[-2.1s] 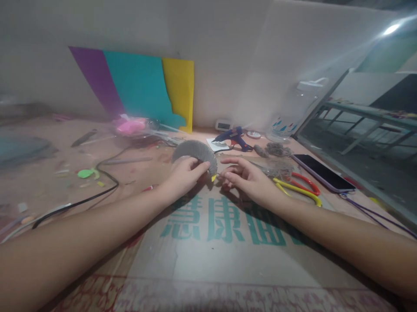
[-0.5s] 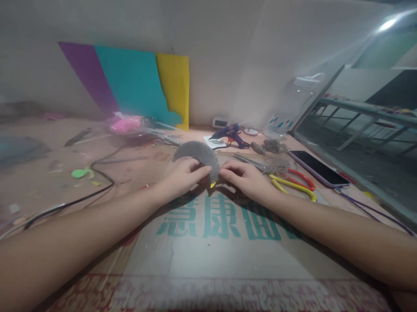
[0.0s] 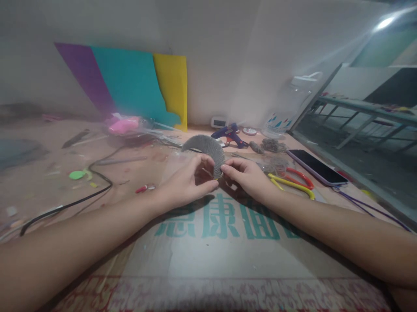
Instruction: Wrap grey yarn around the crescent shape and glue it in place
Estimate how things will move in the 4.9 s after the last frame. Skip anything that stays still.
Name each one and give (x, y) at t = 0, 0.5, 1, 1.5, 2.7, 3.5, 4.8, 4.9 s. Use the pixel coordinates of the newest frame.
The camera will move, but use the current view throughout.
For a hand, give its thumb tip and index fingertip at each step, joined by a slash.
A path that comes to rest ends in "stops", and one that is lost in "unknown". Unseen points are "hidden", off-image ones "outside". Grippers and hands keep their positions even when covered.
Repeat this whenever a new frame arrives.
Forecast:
right hand: (219, 168)/(224, 174) (218, 169)/(222, 176) (216, 176)/(216, 178) (217, 171)/(221, 177) (214, 180)/(218, 186) (216, 173)/(222, 180) (214, 178)/(222, 184) (215, 177)/(223, 184)

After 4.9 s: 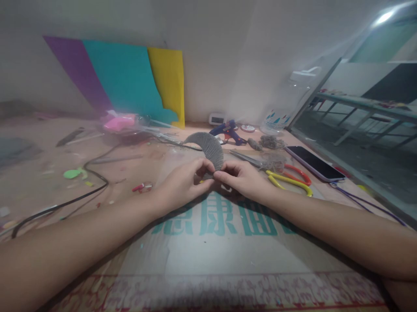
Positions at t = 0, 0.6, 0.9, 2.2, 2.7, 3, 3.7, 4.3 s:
left hand: (215, 181)/(212, 175) (206, 162)/(204, 164) (205, 159)/(207, 168) (209, 177)/(212, 165) (213, 176)/(211, 165) (213, 179)/(211, 166) (202, 161)/(203, 160) (199, 163)/(202, 163)
right hand: (212, 174)/(220, 182) (217, 165)/(223, 172) (216, 167)/(223, 174) (215, 170)/(219, 177) (213, 171)/(219, 179) (213, 171)/(219, 178) (215, 168)/(219, 174) (215, 169)/(220, 175)

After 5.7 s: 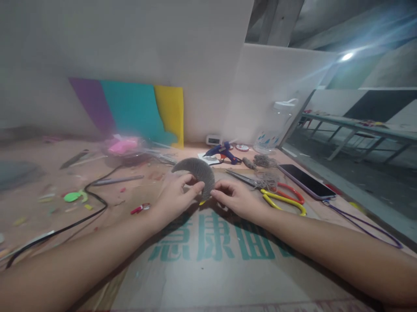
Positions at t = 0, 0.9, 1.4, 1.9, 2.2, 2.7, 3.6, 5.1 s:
left hand: (203, 180)/(199, 191) (205, 184)/(192, 197) stops
right hand: (210, 192)/(213, 199) (211, 189)/(214, 196) (212, 185)/(216, 198) (214, 183)/(214, 191) (213, 186)/(212, 190) (213, 186)/(213, 190) (213, 185)/(216, 192) (213, 185)/(217, 192)

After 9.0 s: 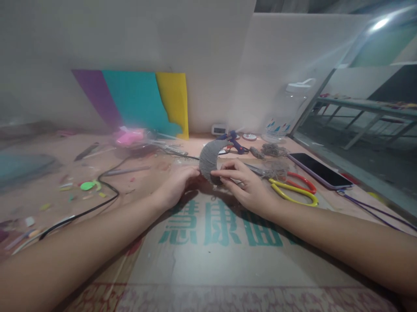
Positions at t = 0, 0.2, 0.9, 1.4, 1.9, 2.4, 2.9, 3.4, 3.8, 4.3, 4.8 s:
crescent shape wrapped in grey yarn: (208, 159) (208, 158) (201, 155) (197, 155) (200, 156) (206, 164) (209, 170) (212, 170) (209, 171) (212, 177) (212, 178)
left hand: (202, 175)/(211, 177) (203, 174)/(209, 180) (202, 163)/(199, 176) (198, 161)/(196, 172) (199, 162)/(197, 171) (205, 164)/(204, 173) (205, 163)/(202, 175) (212, 177)/(207, 160) (206, 173)/(212, 172) (204, 176)/(213, 177) (205, 177)/(213, 178)
right hand: (223, 177)/(210, 175) (223, 178)/(209, 176) (219, 176)/(219, 172) (231, 170)/(224, 166) (234, 163)/(228, 161) (224, 179)/(222, 175) (220, 194)/(223, 186) (230, 175)/(229, 177) (230, 169)/(223, 164) (227, 180)/(217, 167) (224, 177)/(215, 172)

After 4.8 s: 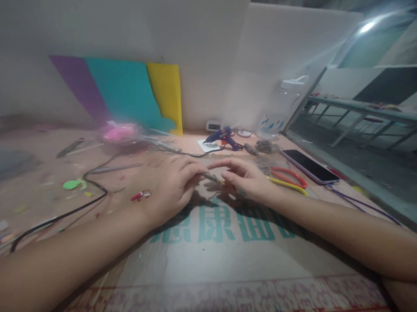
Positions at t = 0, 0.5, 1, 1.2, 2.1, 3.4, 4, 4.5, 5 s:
crescent shape wrapped in grey yarn: (207, 175) (206, 177) (206, 172) (206, 172) (208, 179) (203, 180) stops
left hand: (200, 174)/(208, 175) (201, 175)/(209, 176) (200, 172)/(206, 172) (199, 173)/(205, 173) (200, 183)/(200, 187) (208, 189)/(210, 187) stops
right hand: (219, 174)/(210, 169) (220, 178)/(220, 181) (222, 166)/(223, 180) (222, 168)/(223, 183) (215, 181)/(217, 185) (218, 187)/(220, 188) (217, 187)/(219, 189) (217, 188)/(225, 196) unknown

